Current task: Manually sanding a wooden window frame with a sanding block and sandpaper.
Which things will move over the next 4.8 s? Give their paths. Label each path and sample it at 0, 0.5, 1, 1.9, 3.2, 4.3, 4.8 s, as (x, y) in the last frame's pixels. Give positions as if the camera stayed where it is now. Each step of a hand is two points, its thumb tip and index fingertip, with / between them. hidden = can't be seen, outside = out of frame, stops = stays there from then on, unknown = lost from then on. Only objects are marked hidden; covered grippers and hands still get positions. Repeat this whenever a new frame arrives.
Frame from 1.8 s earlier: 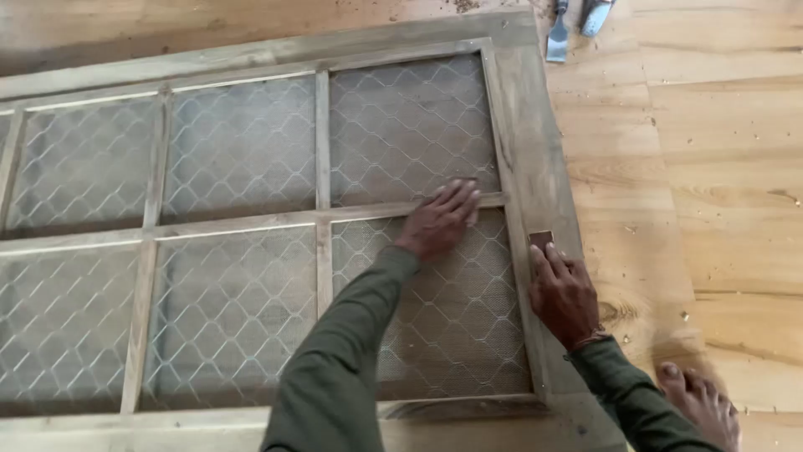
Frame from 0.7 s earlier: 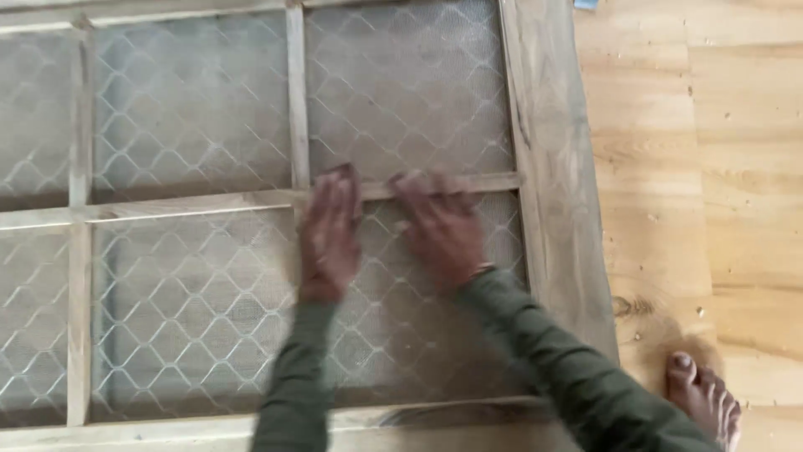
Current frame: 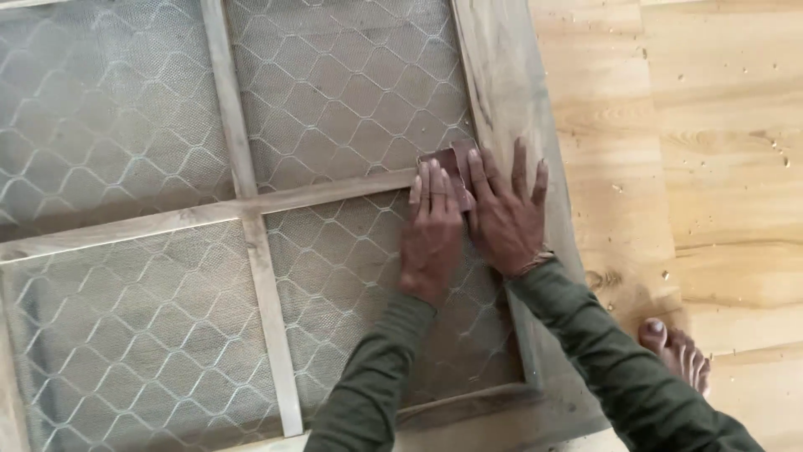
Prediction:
larger reddish-brown sandpaper piece: (439, 171) (428, 158) (372, 171) (369, 190) (259, 220) (243, 214) (229, 208)
small dark brown sandpaper piece: (467, 157) (470, 152) (399, 167) (393, 180) hidden hidden hidden
left hand: (432, 203)/(435, 170) (414, 196)/(418, 157) (392, 206)/(376, 171) (381, 215)/(377, 184) (276, 239)/(263, 203) (266, 228)/(243, 206) (252, 222)/(230, 201)
right hand: (455, 193)/(468, 145) (452, 189)/(452, 146) (391, 212)/(393, 168) (415, 214)/(401, 183) (307, 235)/(283, 206) (295, 232)/(255, 209) (257, 190)/(228, 182)

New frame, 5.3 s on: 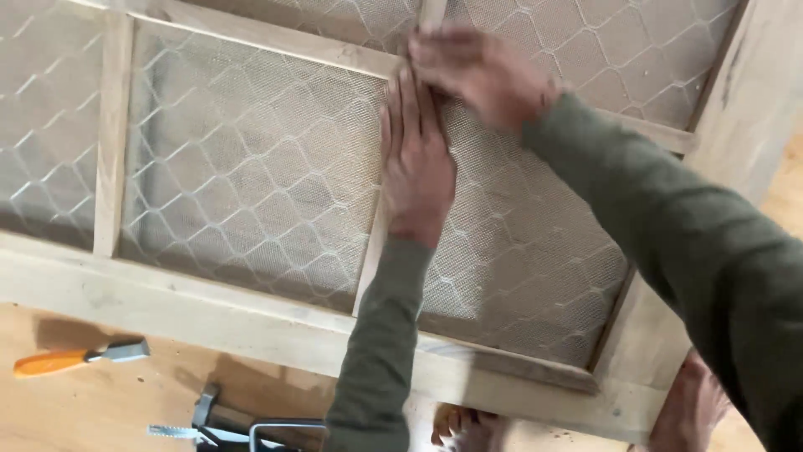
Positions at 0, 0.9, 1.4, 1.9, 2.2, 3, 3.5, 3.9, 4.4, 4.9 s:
larger reddish-brown sandpaper piece: (410, 85) (377, 201) (370, 279) (382, 314) (374, 185) (379, 270) (390, 253) (388, 198) hidden hidden
small dark brown sandpaper piece: (415, 50) (390, 186) (379, 249) hidden hidden (375, 240) (379, 227) (397, 175) (431, 51) outside
left hand: (432, 136)/(416, 92) (411, 228)/(388, 196) (408, 292)/(378, 266) (411, 326)/(384, 296) (398, 221)/(373, 187) (401, 271)/(380, 240) (418, 264)/(398, 231) (422, 226)/(399, 190) (438, 142)/(432, 99) (682, 252)/(744, 203)
right hand: (433, 101)/(414, 64) (415, 193)/(388, 196) (411, 273)/(384, 261) (422, 294)/(394, 283) (412, 178)/(387, 158) (382, 259)/(366, 231) (372, 225)/(367, 186) (406, 207)/(390, 175) (429, 96)/(418, 75) (800, 337)/(788, 318)

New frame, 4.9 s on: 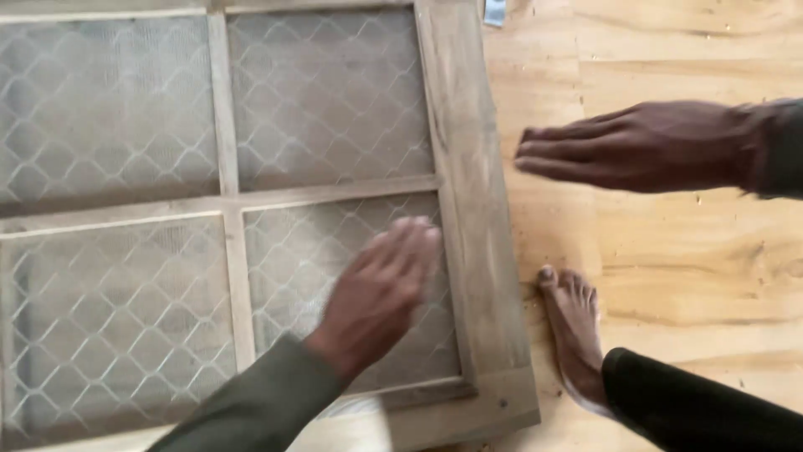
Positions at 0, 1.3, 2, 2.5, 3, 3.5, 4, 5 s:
small dark brown sandpaper piece: (528, 141) outside outside (465, 9) (466, 20) (465, 19) (471, 20) outside
left hand: (403, 268)/(420, 226) (519, 75)/(463, 25) (504, 63)/(456, 8) (504, 70)/(460, 16) (487, 76)/(458, 30) (478, 57)/(451, 2) (497, 80)/(464, 25) (512, 77)/(474, 17)
right hand: (549, 289)/(552, 277) (472, 39)/(461, 5) (462, 25)/outside (463, 35)/(457, 12) (461, 57)/(455, 26) (468, 67)/(460, 34) (471, 62)/(464, 29) (476, 43)/(469, 12)

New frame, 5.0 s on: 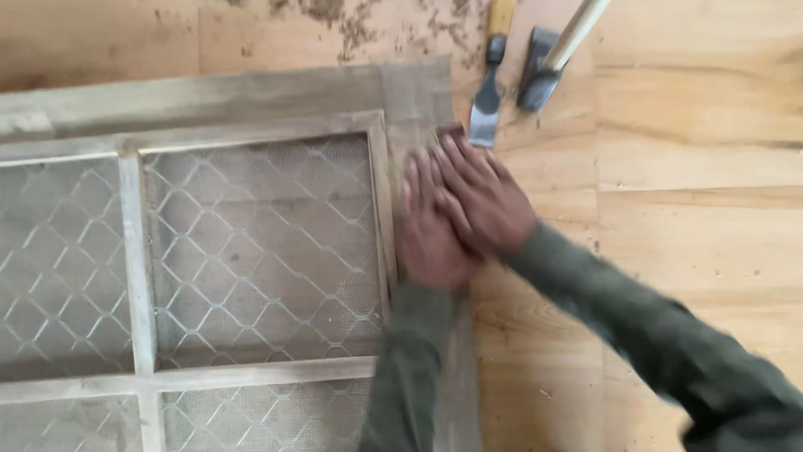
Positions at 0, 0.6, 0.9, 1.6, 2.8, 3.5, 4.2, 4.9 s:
larger reddish-brown sandpaper piece: hidden hidden hidden (404, 62) (442, 145) (413, 52) (415, 75) (417, 140)
small dark brown sandpaper piece: (452, 137) (456, 149) (448, 121) (430, 57) (463, 159) (443, 49) (443, 73) (442, 138)
left hand: (492, 233)/(439, 163) (501, 235)/(438, 167) (469, 108)/(423, 42) (460, 130)/(415, 65) (437, 176)/(436, 140) (432, 86)/(423, 43) (434, 108)/(424, 70) (438, 185)/(428, 148)
right hand: (442, 197)/(436, 150) (449, 211)/(443, 165) (431, 69)/(427, 37) (412, 112)/(415, 67) (460, 192)/(457, 168) (449, 86)/(441, 49) (442, 116)/(436, 75) (453, 197)/(441, 169)

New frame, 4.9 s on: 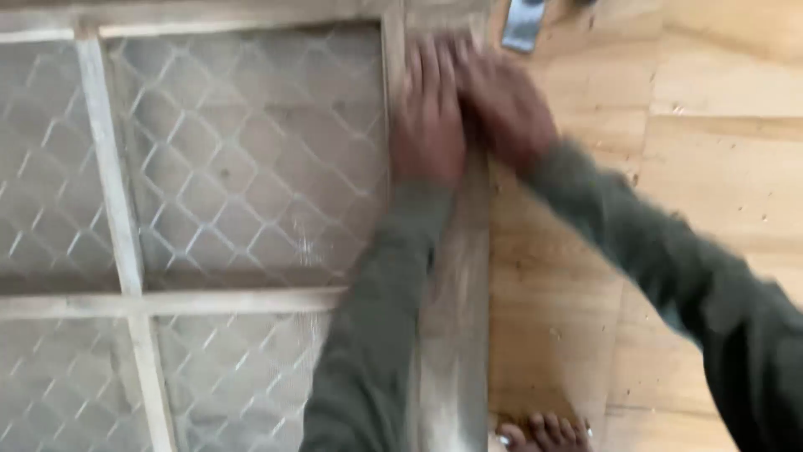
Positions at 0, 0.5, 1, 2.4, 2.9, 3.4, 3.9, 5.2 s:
larger reddish-brown sandpaper piece: (432, 48) (445, 284) hidden hidden (244, 352) outside outside outside
small dark brown sandpaper piece: (462, 45) (477, 283) hidden (569, 322) outside outside outside outside
chisel with yellow wooden handle: (526, 18) (526, 18) (526, 18) (526, 18) (526, 18) outside outside hidden
left hand: (452, 107)/(443, 60) (457, 314)/(448, 277) outside unknown
right hand: (468, 122)/(457, 85) (482, 305)/(469, 284) outside (610, 338)/(567, 337) outside outside outside outside

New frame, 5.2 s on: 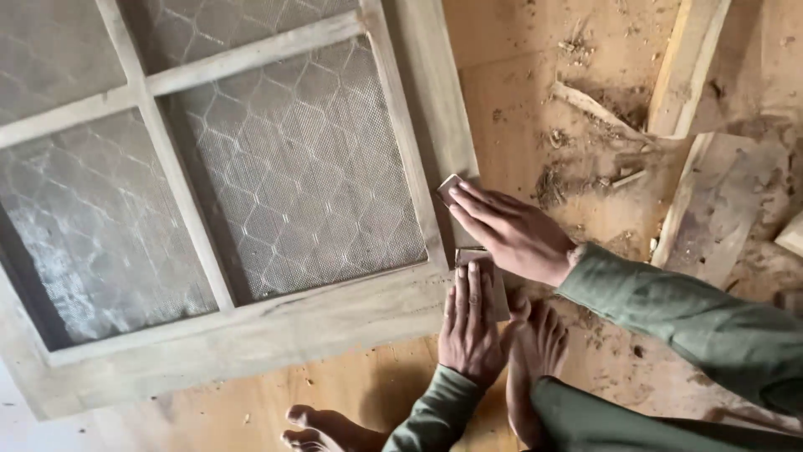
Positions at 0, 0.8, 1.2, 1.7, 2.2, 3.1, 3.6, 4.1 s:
larger reddish-brown sandpaper piece: (476, 269) (419, 237) (425, 247) (440, 239) (438, 247) (435, 262) (409, 159) (420, 102)
small dark brown sandpaper piece: (453, 191) (470, 222) (484, 253) (483, 253) (481, 260) (476, 272) (470, 233) (467, 99)
left hand: (519, 319)/(482, 275) (459, 261)/(441, 233) (462, 277)/(439, 248) (454, 277)/(454, 244) unknown
right hand: (482, 233)/(456, 211) (499, 262)/(472, 241) (508, 296)/(487, 272) (506, 290)/(481, 265) (478, 153)/(486, 131) (488, 295)/(469, 274) (493, 256)/(470, 240) (492, 148)/(464, 124)

